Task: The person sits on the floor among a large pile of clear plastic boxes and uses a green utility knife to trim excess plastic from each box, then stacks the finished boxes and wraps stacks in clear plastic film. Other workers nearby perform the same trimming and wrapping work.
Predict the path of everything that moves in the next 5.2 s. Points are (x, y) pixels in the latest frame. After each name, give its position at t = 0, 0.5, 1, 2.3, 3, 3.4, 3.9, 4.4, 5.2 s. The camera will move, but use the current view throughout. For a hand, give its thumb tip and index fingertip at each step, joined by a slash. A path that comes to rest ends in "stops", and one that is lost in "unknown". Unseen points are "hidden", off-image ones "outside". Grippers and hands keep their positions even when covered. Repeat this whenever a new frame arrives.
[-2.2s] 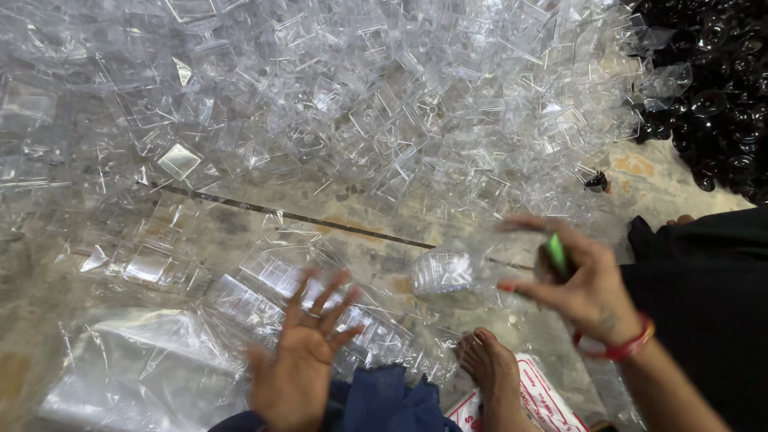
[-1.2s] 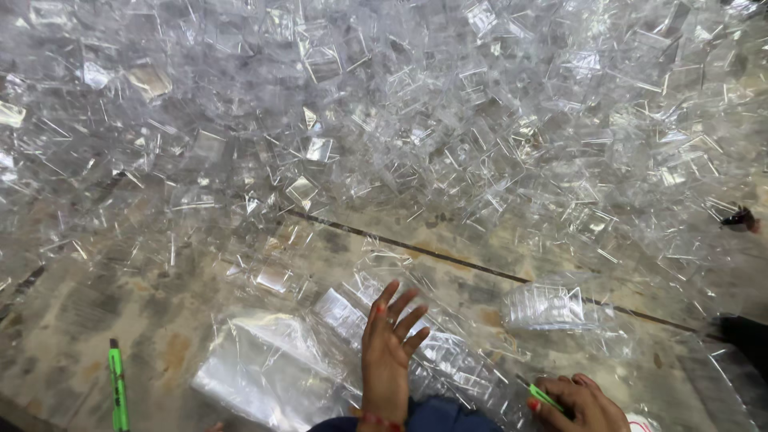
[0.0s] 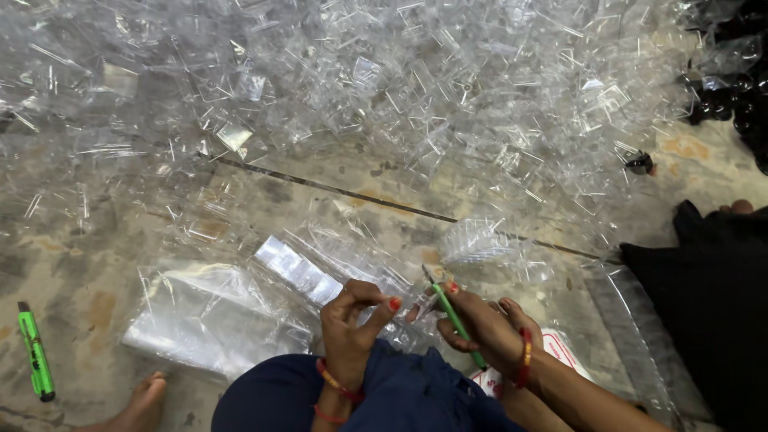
green utility knife: (454, 317) (439, 305) (448, 292) (427, 303) (430, 305) (512, 269) (733, 166) (371, 279) (402, 306)
clear plastic box: (408, 306) (376, 288) (377, 315) (383, 304) (351, 306) (345, 310) (339, 315) (334, 319) (375, 317)
left hand: (395, 304)/(386, 302) (380, 296)/(367, 263) (339, 289)/(385, 272) (375, 306)/(360, 269) (382, 302)/(339, 268) (324, 284)/(312, 267) (273, 283)/(305, 247) (290, 304)/(298, 277) (330, 319)/(337, 292)
right hand: (450, 287)/(420, 313) (413, 334)/(414, 305) (457, 284)/(442, 302) (408, 325)/(432, 317) (412, 312)/(417, 319) (510, 273)/(491, 277) (759, 176)/(675, 168) (366, 267)/(362, 293) (386, 350)/(408, 315)

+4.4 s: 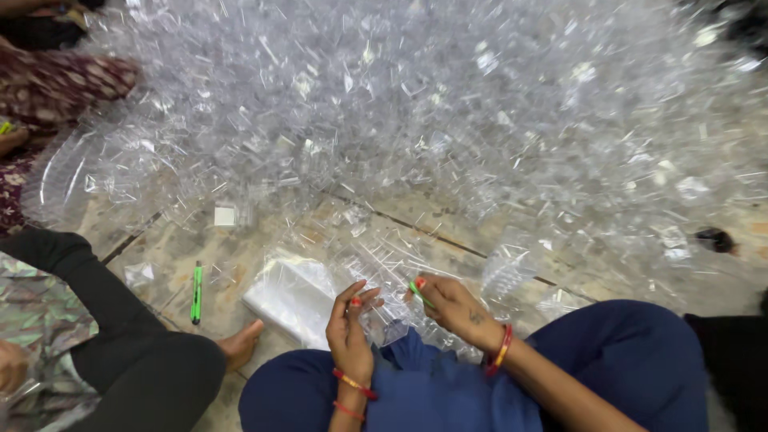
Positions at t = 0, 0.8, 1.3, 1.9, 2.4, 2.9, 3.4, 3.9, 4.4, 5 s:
green utility knife: (418, 292) (441, 324) (444, 332) (453, 324) (637, 268) (633, 253) (554, 189) (519, 248) (487, 308) (477, 316)
clear plastic box: (384, 324) (415, 331) (414, 323) (415, 316) hidden hidden hidden hidden hidden hidden
clear plastic box: hidden hidden hidden hidden hidden hidden (531, 197) (476, 258) (426, 312) (428, 320)
left hand: (353, 298)/(363, 282) (380, 316)/(389, 297) (385, 303)/(396, 287) (390, 297)/(402, 283) (377, 275)/(398, 270) (383, 285)/(398, 279) (407, 298)/(415, 291) (415, 290)/(419, 266) (390, 286)/(436, 288) (395, 290)/(444, 299)
right hand: (414, 279)/(409, 303) (417, 350)/(447, 336) (423, 329)/(446, 347) (430, 322)/(427, 324) (621, 270)/(620, 271) (607, 251)/(609, 246) (536, 207)/(548, 183) (503, 254)/(493, 245) (458, 341)/(480, 316) (454, 347)/(486, 331)

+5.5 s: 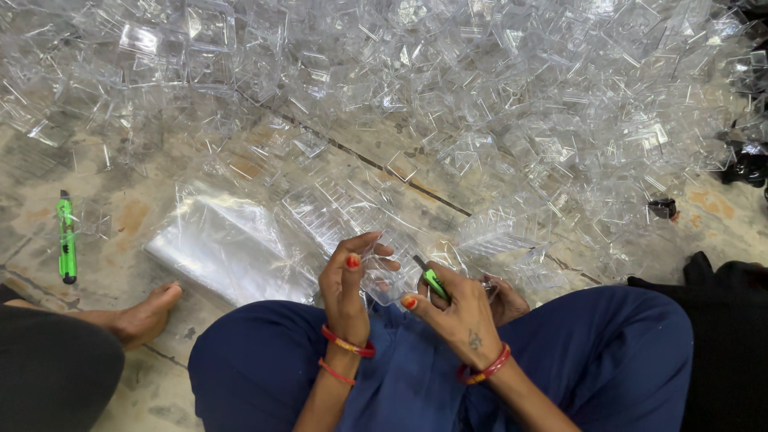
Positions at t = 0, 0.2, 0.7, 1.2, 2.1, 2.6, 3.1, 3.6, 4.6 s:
green utility knife: (433, 282) (430, 282) (434, 290) (445, 264) (447, 272) (459, 269) (452, 271) (462, 276) (486, 266)
clear plastic box: (388, 276) (385, 276) (392, 262) (396, 255) (401, 259) (414, 256) (409, 256) (408, 258) (445, 243)
left hand: (354, 255)/(376, 236) (352, 265)/(370, 235) (366, 259)/(369, 221) (390, 269)/(377, 229) (404, 281)/(386, 240) (412, 291)/(392, 228) (384, 277)/(400, 224) (372, 273)/(391, 222) (390, 284)/(381, 224)
right hand: (404, 300)/(432, 301) (397, 302)/(429, 302) (416, 281)/(436, 311) (413, 276)/(446, 287) (417, 281)/(452, 293) (422, 281)/(437, 238) (413, 285)/(423, 231) (432, 278)/(432, 230) (467, 267)/(473, 211)

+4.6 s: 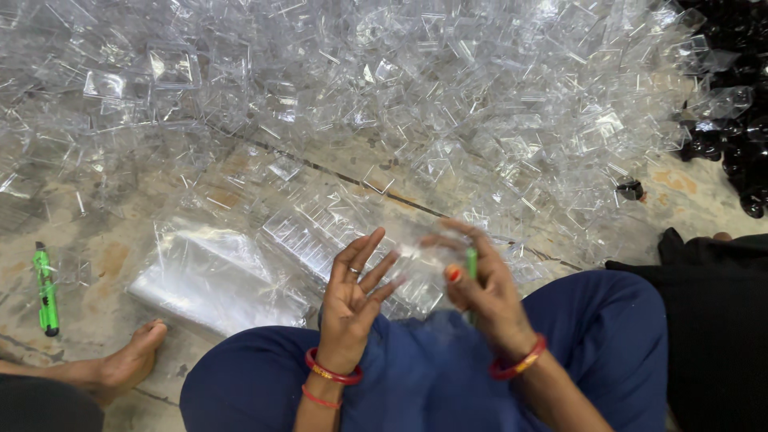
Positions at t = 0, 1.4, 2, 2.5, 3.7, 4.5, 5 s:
green utility knife: (472, 266) (544, 235) (435, 276) (421, 294) (419, 247) (422, 242) (411, 259)
clear plastic box: (430, 250) (492, 229) hidden hidden hidden hidden hidden
clear plastic box: hidden (362, 188) (375, 295) (379, 314) (364, 241) (361, 241) (355, 241)
left hand: (381, 297)/(366, 238) (374, 206)/(349, 165) (366, 331)/(358, 250) (345, 309)/(395, 273) (358, 275)/(340, 219) (349, 254)/(340, 209) (330, 247)/(333, 222)
right hand: (453, 270)/(453, 215) (532, 231)/(527, 205) (414, 315)/(420, 284) (400, 352)/(430, 307) (394, 249)/(418, 269) (391, 255)/(402, 250) (381, 260)/(371, 254)

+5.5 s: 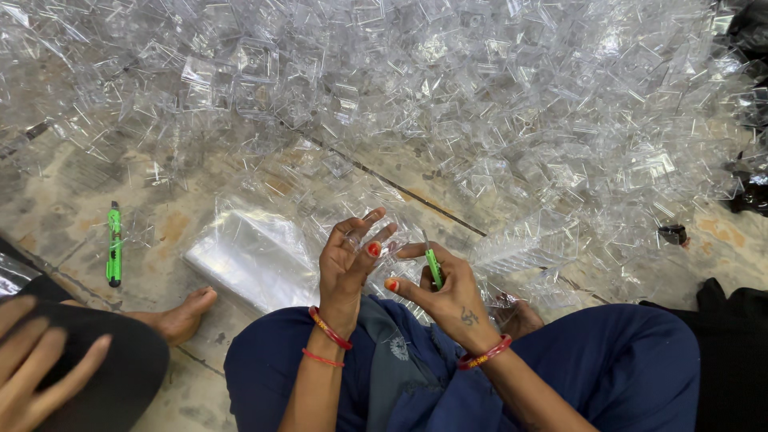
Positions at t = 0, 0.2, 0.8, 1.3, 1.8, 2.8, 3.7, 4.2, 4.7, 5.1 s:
green utility knife: (433, 266) (433, 266) (432, 267) (431, 256) (421, 284) (410, 287) (442, 265) (426, 292) (413, 277) (420, 272)
clear plastic box: (386, 247) (387, 247) (387, 247) (373, 240) (376, 266) (378, 261) (381, 243) (376, 250) (365, 250) (366, 246)
left hand: (375, 249)/(365, 221) (379, 251)/(363, 221) (373, 248)/(364, 218) (356, 243)/(361, 210) (359, 251)/(367, 204) (365, 248)/(368, 207) (360, 237)/(350, 226) (355, 242)/(361, 213) (367, 244)/(349, 214) (378, 242)/(359, 213)
right hand: (391, 284)/(400, 260) (389, 286)/(400, 259) (388, 287)/(398, 259) (425, 266)/(415, 249) (396, 292)/(429, 301) (383, 295)/(420, 305) (411, 266)/(408, 240) (402, 263)/(385, 280) (388, 276)/(411, 291) (391, 281)/(433, 294)

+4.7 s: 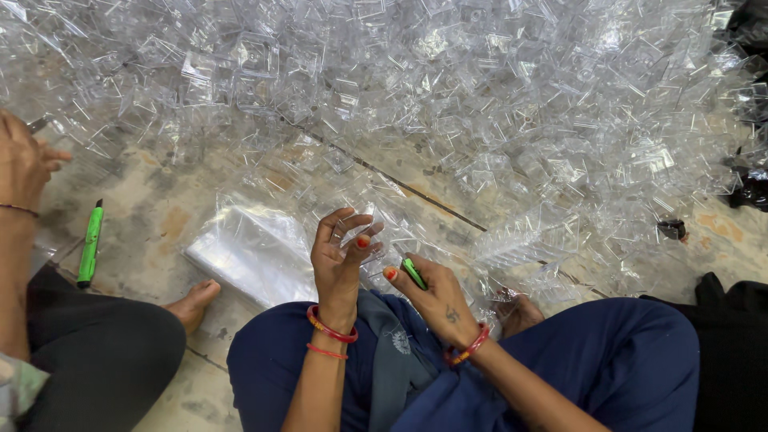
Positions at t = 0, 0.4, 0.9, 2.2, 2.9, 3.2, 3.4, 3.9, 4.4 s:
green utility knife: (414, 272) (421, 268) (423, 276) (407, 259) (394, 273) (401, 275) (406, 273) (410, 273) (403, 276)
clear plastic box: (366, 246) (367, 242) (372, 240) (374, 246) (371, 251) (380, 263) (380, 265) (383, 259) (376, 262)
left hand: (368, 240)/(350, 210) (379, 238)/(359, 209) (390, 243)/(370, 212) (347, 221)/(380, 216) (339, 223)/(376, 218) (348, 224)/(389, 222) (348, 230)/(388, 228) (348, 229)/(390, 231) (353, 229)/(390, 234)
right hand: (389, 272)/(412, 287) (392, 277)/(434, 290) (397, 282)/(446, 296) (410, 266)/(405, 255) (395, 278)/(401, 281) (408, 281)/(408, 272) (411, 280)/(405, 266) (413, 280)/(407, 265) (406, 283)/(408, 273)

